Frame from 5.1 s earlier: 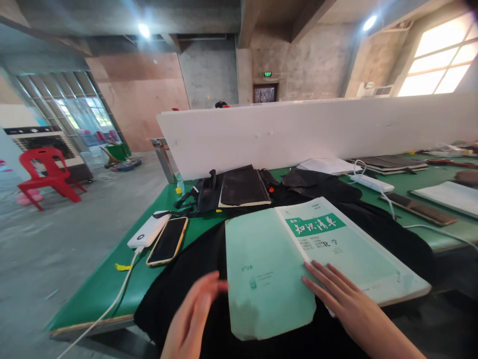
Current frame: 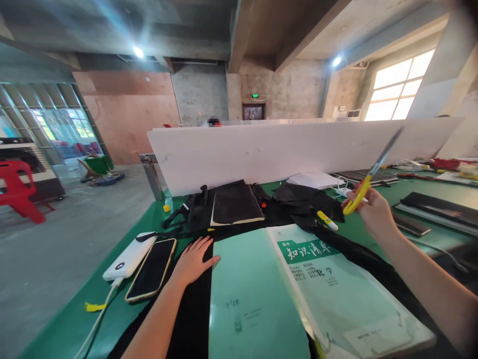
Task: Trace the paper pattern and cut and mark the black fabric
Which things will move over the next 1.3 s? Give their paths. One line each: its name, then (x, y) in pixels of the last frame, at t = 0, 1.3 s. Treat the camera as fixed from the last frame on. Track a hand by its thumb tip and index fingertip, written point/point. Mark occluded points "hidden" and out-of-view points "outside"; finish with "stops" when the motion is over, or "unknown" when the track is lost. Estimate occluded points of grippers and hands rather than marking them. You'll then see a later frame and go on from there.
scissors with red and yellow handles: (369, 179) (304, 245)
right hand: (350, 191)/(350, 189) (297, 245)/(309, 245)

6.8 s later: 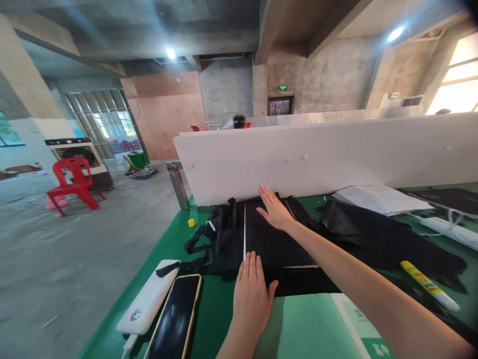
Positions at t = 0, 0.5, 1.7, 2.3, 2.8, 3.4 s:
large black fabric: (299, 283) (299, 283) (299, 283) (299, 283) (245, 358) outside
right hand: (259, 210)/(260, 193) (263, 218)/(265, 207) unknown

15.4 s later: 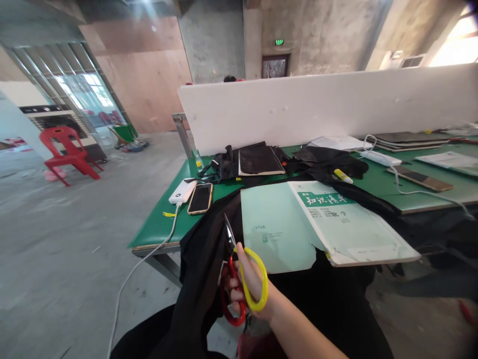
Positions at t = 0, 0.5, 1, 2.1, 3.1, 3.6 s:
scissors with red and yellow handles: hidden (240, 256) (247, 260) (251, 246) (247, 248) (242, 242)
large black fabric: hidden hidden (207, 247) (226, 245) stops

